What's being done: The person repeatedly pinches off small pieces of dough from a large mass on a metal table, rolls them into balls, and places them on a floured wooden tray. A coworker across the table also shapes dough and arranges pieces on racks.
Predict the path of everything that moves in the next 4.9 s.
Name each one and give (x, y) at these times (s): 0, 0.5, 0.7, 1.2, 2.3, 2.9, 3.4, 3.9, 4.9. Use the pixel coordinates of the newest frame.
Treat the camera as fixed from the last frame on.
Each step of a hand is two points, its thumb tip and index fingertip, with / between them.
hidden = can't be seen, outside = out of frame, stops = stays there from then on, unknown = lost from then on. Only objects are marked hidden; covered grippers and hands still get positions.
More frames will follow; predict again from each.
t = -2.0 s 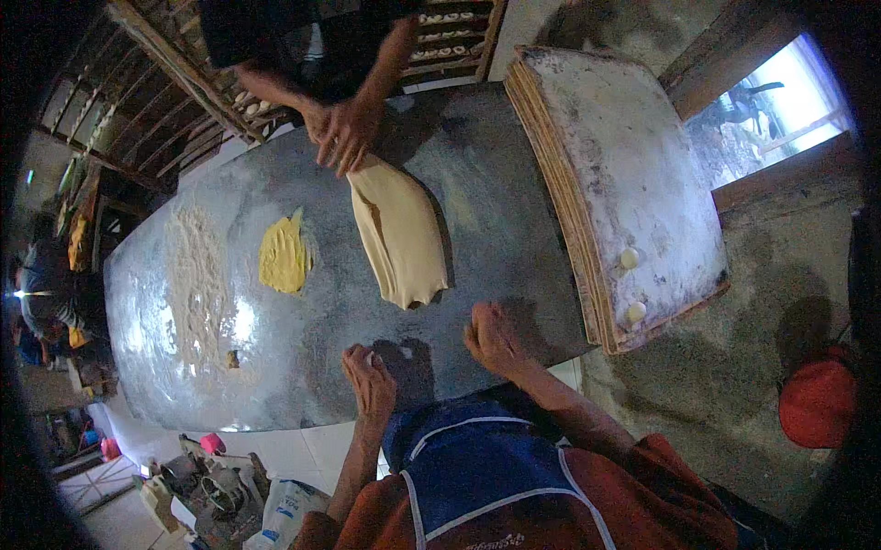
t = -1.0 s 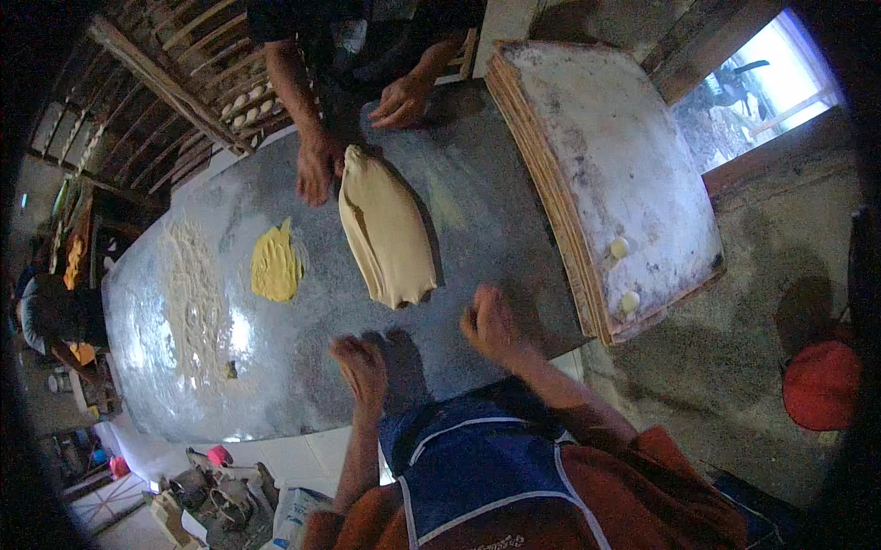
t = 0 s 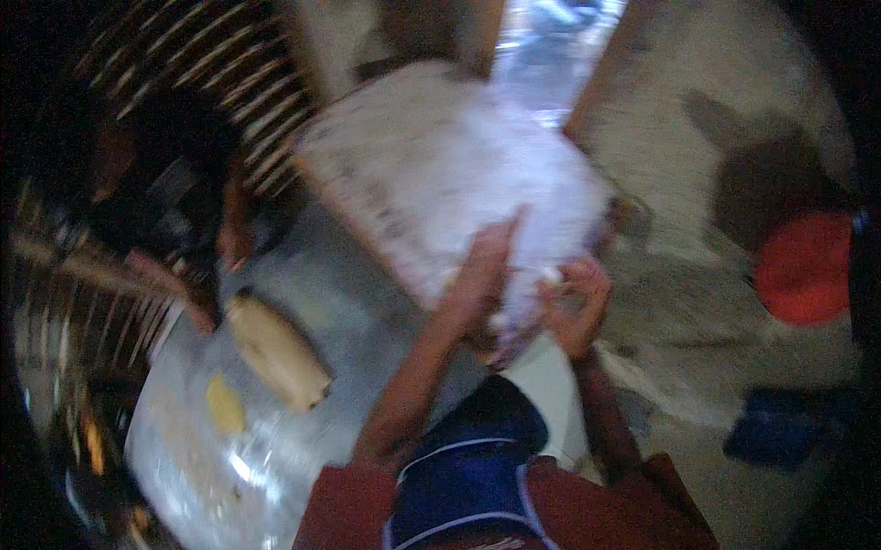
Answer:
small dough ball: (379, 395) (506, 252) stops
small dough ball: hidden hidden hidden (364, 404) (337, 456) hidden hidden (315, 413) (546, 219)
small dough ball: hidden hidden hidden (369, 427) (403, 400) hidden hidden (402, 375) (580, 250)
left hand: (504, 259)/(518, 208) (331, 377)/(311, 374) (348, 399)/(334, 389) (333, 380)/(341, 386) (332, 440)/(322, 440) (324, 427)/(313, 427) (313, 451)/(305, 449) (329, 427)/(330, 412) (326, 393)/(305, 390)
right hand: (535, 296)/(569, 268) (404, 407)/(406, 397) (343, 376)/(351, 389) (363, 438)/(366, 434) (393, 399)/(391, 381) (373, 386)/(374, 373) (403, 373)/(406, 364) (407, 391)/(401, 379) (404, 407)/(405, 397)

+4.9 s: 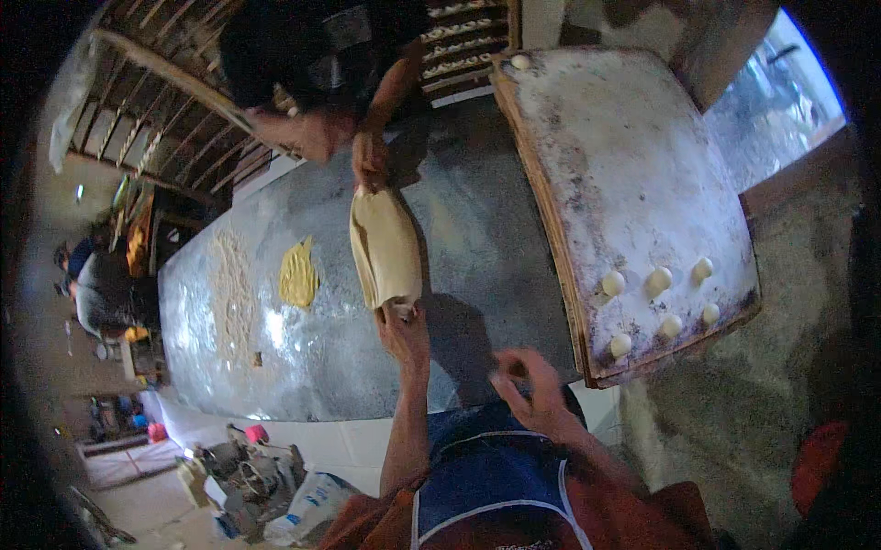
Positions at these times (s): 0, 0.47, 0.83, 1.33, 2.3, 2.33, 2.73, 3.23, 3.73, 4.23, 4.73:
small dough ball: hidden hidden hidden hidden (363, 353) (362, 348) (399, 329) (484, 285) (733, 272) stops
small dough ball: hidden hidden (417, 422) (454, 390) (506, 339) (500, 328) (567, 326) (658, 320) (739, 310) stops
left hand: (418, 310)/(400, 297) (427, 326)/(440, 329) (434, 325)/(440, 334) (391, 383)/(393, 373) (368, 350)/(356, 345) (363, 343)/(351, 338) (362, 350)/(353, 346) (469, 311)/(495, 296) (720, 283)/(754, 238) (400, 328)/(386, 314) (415, 322)/(435, 328)
right hand: (501, 370)/(504, 360) (439, 335)/(453, 340) (396, 418)/(400, 407) (408, 362)/(404, 352) (482, 335)/(490, 322) (483, 322)/(491, 311) (491, 315)/(501, 305) (507, 357)/(510, 340) (730, 339)/(767, 332) (528, 384)/(539, 355) (431, 351)/(438, 352)

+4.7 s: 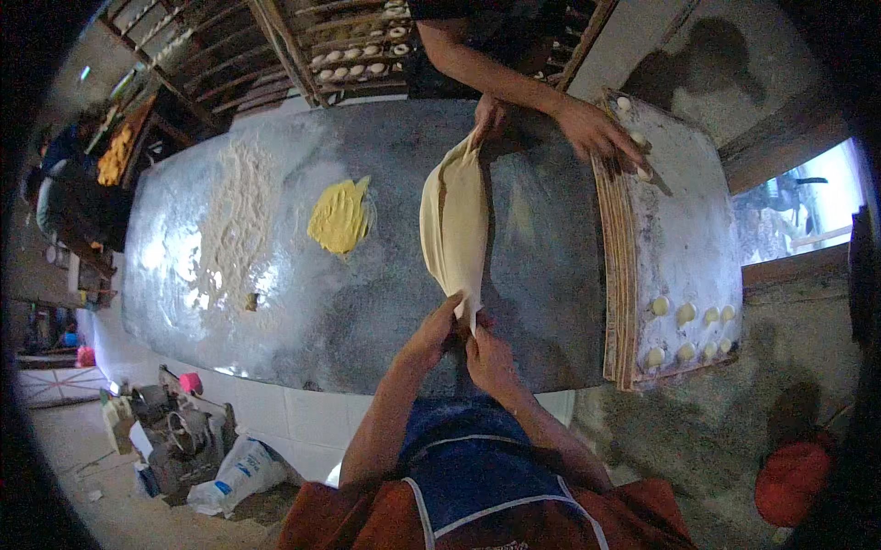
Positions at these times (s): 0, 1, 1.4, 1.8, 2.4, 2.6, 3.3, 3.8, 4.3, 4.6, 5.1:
small dough ball: hidden hidden hidden hidden (361, 349) (509, 298) (741, 310) stops
small dough ball: hidden hidden hidden hidden hidden (522, 341) (737, 343) stops
left hand: (454, 305)/(470, 315) (400, 317)/(388, 298) (398, 306)/(390, 299) (393, 305)/(384, 302) (373, 348)/(384, 334) (519, 310)/(550, 299) (733, 307)/(755, 270) (495, 340)/(496, 318) (452, 345)/(452, 326) (442, 350)/(443, 333) (467, 320)/(451, 299)
right hand: (462, 337)/(465, 340) (507, 307)/(524, 278) (509, 311)/(521, 302) (510, 304)/(521, 294) (521, 339)/(528, 331) (524, 357)/(525, 346) (731, 363)/(751, 368) (712, 332)/(722, 318) (728, 315)/(733, 306) (720, 319)/(725, 303) (727, 331)/(745, 309)

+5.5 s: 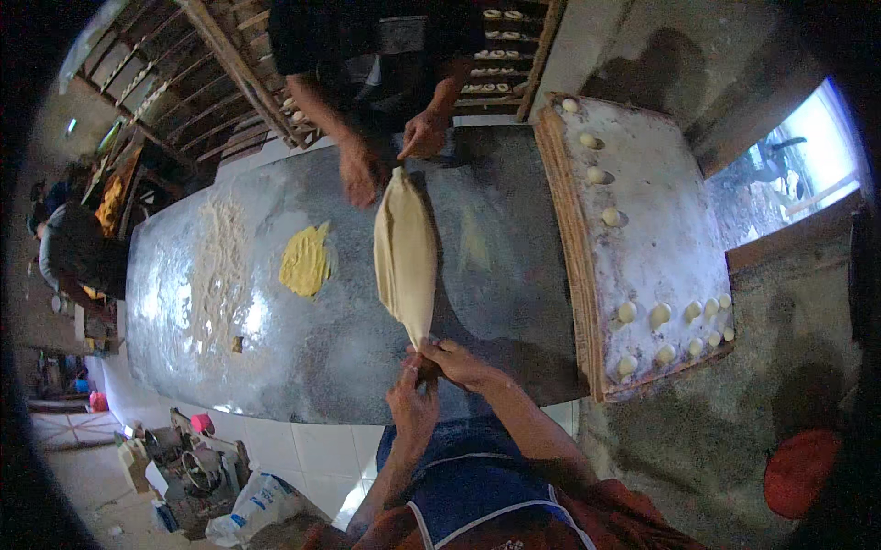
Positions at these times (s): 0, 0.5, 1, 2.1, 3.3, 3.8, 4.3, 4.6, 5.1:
small dough ball: hidden hidden hidden hidden (619, 255) (655, 271) stops
small dough ball: hidden (457, 422) hidden (450, 359) (601, 307) (623, 265) stops
left hand: (428, 373)/(420, 356) (435, 333)/(442, 337) (407, 416)/(406, 398) (361, 361)/(354, 351) (592, 276)/(608, 221) (420, 354)/(398, 332) (393, 346)/(403, 350) (413, 310)/(428, 317) (423, 412)/(422, 390)
right hand: (432, 341)/(421, 351) (431, 422)/(430, 414) (375, 370)/(374, 365) (458, 349)/(471, 341) (603, 322)/(629, 305) (607, 350)/(629, 329) (409, 327)/(407, 336) (412, 388)/(409, 370) (384, 398)/(370, 383)

